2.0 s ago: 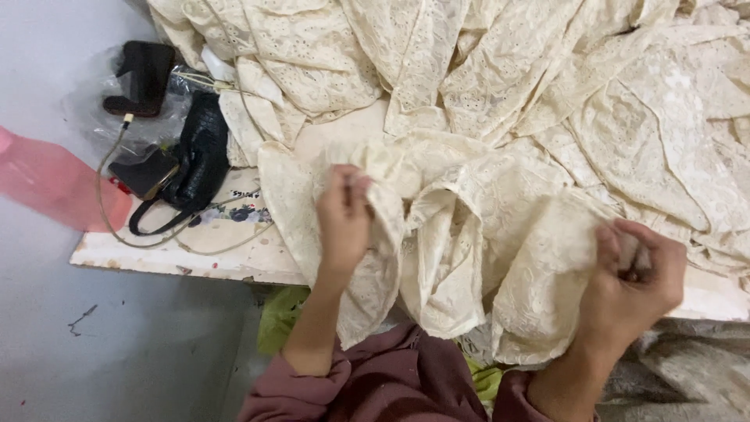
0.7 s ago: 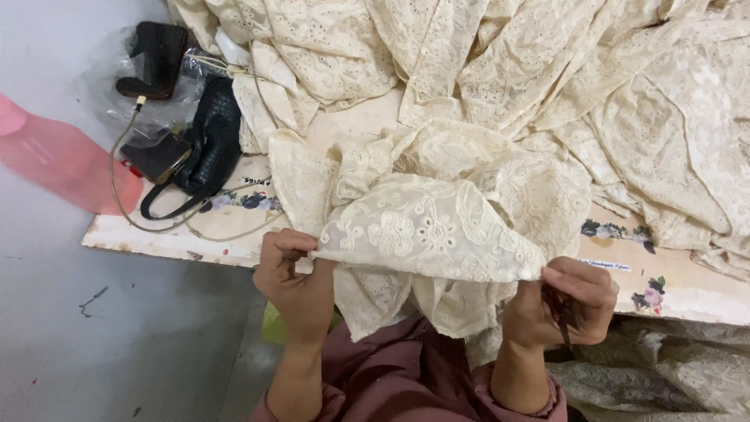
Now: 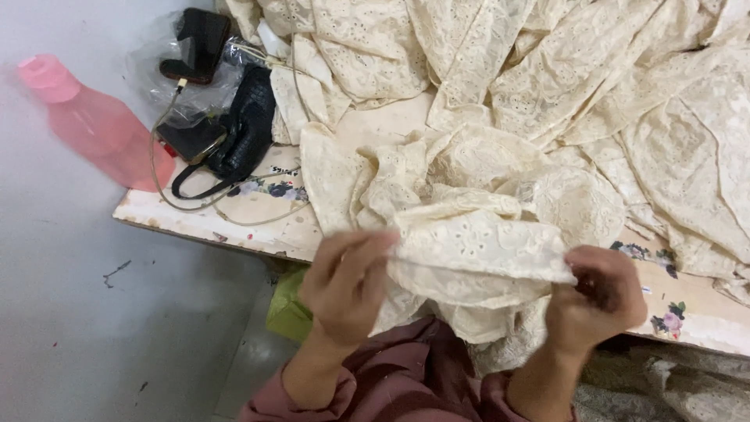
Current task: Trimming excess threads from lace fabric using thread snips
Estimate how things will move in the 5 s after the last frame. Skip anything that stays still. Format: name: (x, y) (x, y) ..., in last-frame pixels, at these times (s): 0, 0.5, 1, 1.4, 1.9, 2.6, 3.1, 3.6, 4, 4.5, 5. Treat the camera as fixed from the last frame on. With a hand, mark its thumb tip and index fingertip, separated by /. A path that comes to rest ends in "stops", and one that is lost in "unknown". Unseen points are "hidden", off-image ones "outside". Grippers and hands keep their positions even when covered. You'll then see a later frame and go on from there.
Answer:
cream lace garment: (463, 229) (460, 230) (472, 221) (466, 217) (488, 209) (485, 211) (479, 207) (487, 211) (487, 211) (471, 224) (451, 217)
black thread snips: (593, 291) (601, 257) (646, 277) (626, 299) (670, 313) (563, 283) (594, 305) (595, 296) (566, 293) (628, 327) (532, 296)
left hand: (384, 249)/(394, 250) (415, 257)/(405, 292) (388, 218)/(394, 236) (491, 237)/(475, 257) (492, 263)/(457, 203) (512, 278)/(444, 210) (508, 273)/(457, 217) (498, 266)/(455, 201) (498, 269)/(453, 203) (411, 223)/(402, 212) (384, 202)/(302, 173)
right hand: (584, 266)/(582, 264) (560, 245)/(553, 246) (617, 261)/(609, 280) (576, 275)/(577, 272) (624, 276)/(631, 276) (554, 296)/(577, 281) (588, 311)/(604, 296) (581, 307)/(614, 297) (558, 298)/(585, 293) (619, 273)/(608, 278) (521, 281)/(547, 241)

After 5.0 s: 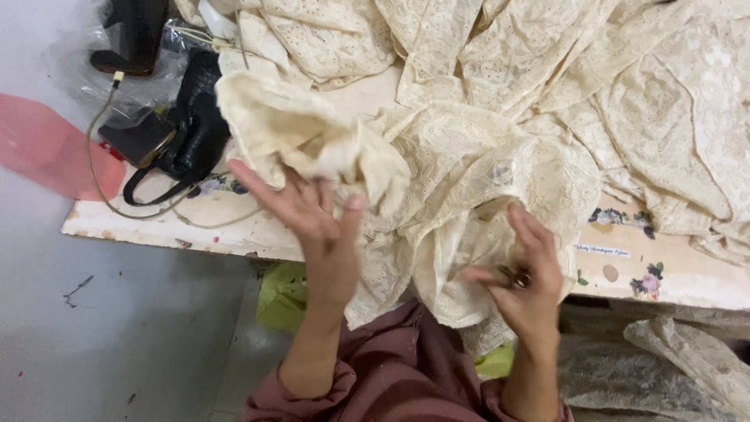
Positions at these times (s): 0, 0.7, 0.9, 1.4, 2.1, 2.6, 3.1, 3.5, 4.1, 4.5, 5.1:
cream lace garment: (422, 205) (444, 192) (458, 195) (443, 199) (477, 220) (459, 218) (444, 216) (449, 215) (447, 218) (426, 226) (434, 217)
black thread snips: (513, 278) (601, 201) (710, 192) (651, 251) outside (699, 246) (627, 246) (592, 294) (608, 310) (626, 208) (651, 241)
left hand: (345, 198)/(246, 175) (355, 58)/(368, 75) (306, 6)/(319, 10) (568, 259)/(564, 255) (433, 202)/(437, 193) (440, 213)/(448, 246) (432, 232)/(438, 253) (400, 240)/(415, 268) (370, 218)/(361, 231) (331, 211)/(304, 244) (355, 233)/(350, 248)
right hand: (501, 262)/(526, 221) (572, 195)/(583, 172) (634, 195)/(648, 187) (593, 230)/(583, 236) outside (655, 196)/(675, 178) (588, 230)/(561, 255) (578, 258)/(571, 254) (605, 277)/(595, 266) (599, 181)/(614, 182) (598, 204)/(608, 208)

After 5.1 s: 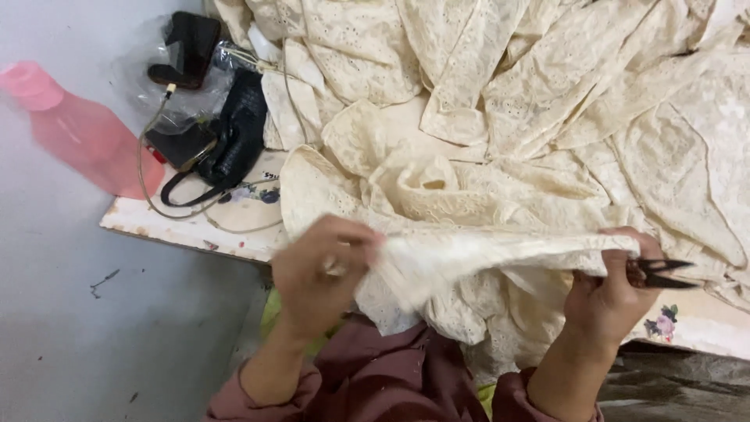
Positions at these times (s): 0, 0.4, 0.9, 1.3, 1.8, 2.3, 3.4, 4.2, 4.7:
cream lace garment: (451, 234) (462, 231) (464, 213) (463, 226) (444, 235) (465, 224) (451, 230) (447, 244) (443, 247)
black thread snips: (659, 273) (561, 309) (511, 296) (743, 283) (571, 245) (673, 243) (541, 307) (565, 309) (556, 331)
left hand: (380, 242)/(374, 256) (435, 271)/(434, 282) (389, 150)/(399, 148) (283, 92)/(299, 84) (433, 219)/(416, 176) (452, 257)/(447, 241) (454, 271)/(464, 270) (387, 266)/(378, 258) (376, 270)/(397, 258)
right hand: (608, 235)/(618, 239) (527, 290)/(565, 262) (485, 288)/(508, 250) (681, 227)/(686, 229) (550, 223)/(583, 205) (610, 200)/(617, 211) (493, 274)/(490, 280) (548, 283)/(567, 256) (544, 296)/(537, 285)

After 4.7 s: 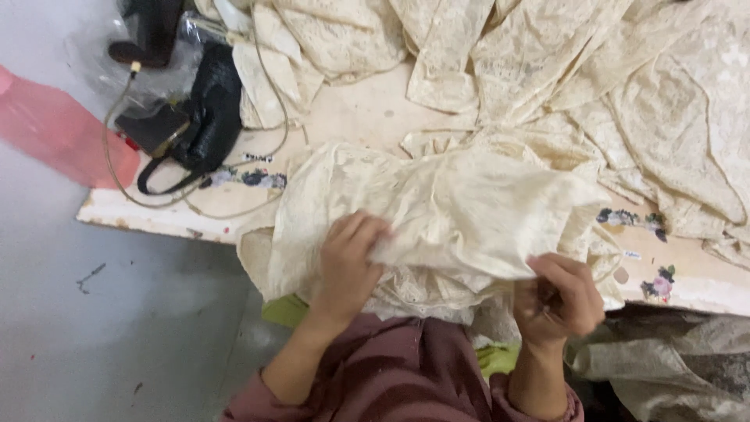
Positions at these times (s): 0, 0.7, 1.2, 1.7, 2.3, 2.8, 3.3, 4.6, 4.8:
cream lace garment: (434, 229) (433, 219) (440, 215) (498, 157) (451, 214) (413, 208) (445, 216) (460, 228) (449, 231)
black thread snips: (553, 309) (597, 306) (536, 284) outside (711, 325) (528, 303) (718, 312) outside (719, 285)
left hand: (366, 256)/(387, 243) (309, 106)/(263, 79) (544, 76)/(532, 81) outside (430, 160)/(445, 155) (347, 231)/(349, 228) (429, 185)/(440, 172) (437, 205)/(439, 202) (440, 212)/(443, 218)
right hand: (540, 274)/(533, 263) (568, 260)/(583, 244) (515, 288)/(520, 246) (746, 224)/outside (654, 289)/(656, 300) (497, 297)/(524, 254) (664, 292)/(650, 280) (710, 236)/(739, 232) (691, 224)/(699, 228)

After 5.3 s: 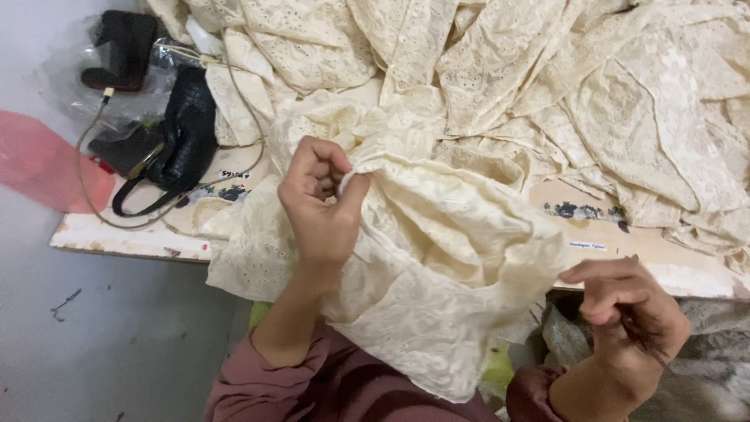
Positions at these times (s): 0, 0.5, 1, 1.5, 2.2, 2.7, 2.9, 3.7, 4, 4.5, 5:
cream lace garment: (410, 240) (409, 207) (417, 221) (406, 222) (408, 244) (404, 231) (403, 229) (381, 219) (379, 272) (429, 215) (448, 246)
black thread snips: (639, 331) (565, 326) (574, 296) (544, 265) (620, 342) (566, 338) (564, 351) (463, 243) (538, 245) (632, 249) (680, 313)
left hand: (369, 179)/(355, 175) (475, 317)/(463, 289) (495, 299)/(452, 308) (480, 281)/(516, 241) (405, 264)/(413, 252) (352, 245)/(366, 248) (365, 240)/(354, 224) (388, 234)/(382, 195) (475, 213)/(469, 174) (398, 40)/outside (466, 186)/(482, 189)
right hand: (583, 312)/(570, 306) (512, 303)/(506, 301) (526, 278)/(517, 275) (548, 273)/(534, 259) (573, 322)/(556, 303) (578, 305)/(557, 294) (572, 317)/(572, 312) (437, 246)/(433, 241) (482, 231)/(491, 242) (591, 220)/(615, 219) (713, 273)/(657, 279)

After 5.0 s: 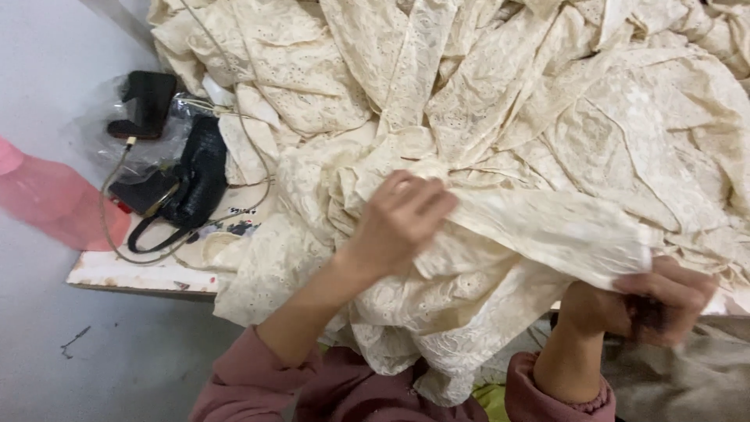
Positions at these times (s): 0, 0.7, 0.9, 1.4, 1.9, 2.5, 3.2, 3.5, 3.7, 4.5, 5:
cream lace garment: (434, 264) (400, 252) (400, 257) (390, 266) (417, 199) (397, 240) (415, 240) (400, 243) (404, 251) (404, 253) (403, 260)
black thread snips: (645, 314) (580, 237) (591, 244) (494, 257) (670, 162) (480, 237) (702, 265) (636, 283) (560, 293) (527, 283) (618, 263)
left hand: (446, 209)/(458, 211) (260, 230)/(276, 222) (258, 220)/(261, 212) (438, 186)/(462, 170) (238, 117)/(254, 134) (410, 108)/(425, 116) (291, 220)/(238, 178) (288, 195)/(241, 196) (375, 224)/(373, 195) (366, 240)/(372, 241) (330, 227)/(337, 217)
right hand: (665, 275)/(623, 285) (536, 235)/(538, 234) (555, 245)/(548, 271) (440, 283)/(451, 243) (649, 126)/(657, 110) (437, 238)/(440, 234) (707, 208)/(698, 215) (599, 242)/(599, 251) (506, 277)/(517, 261) (498, 259)/(496, 258) (601, 234)/(597, 235)

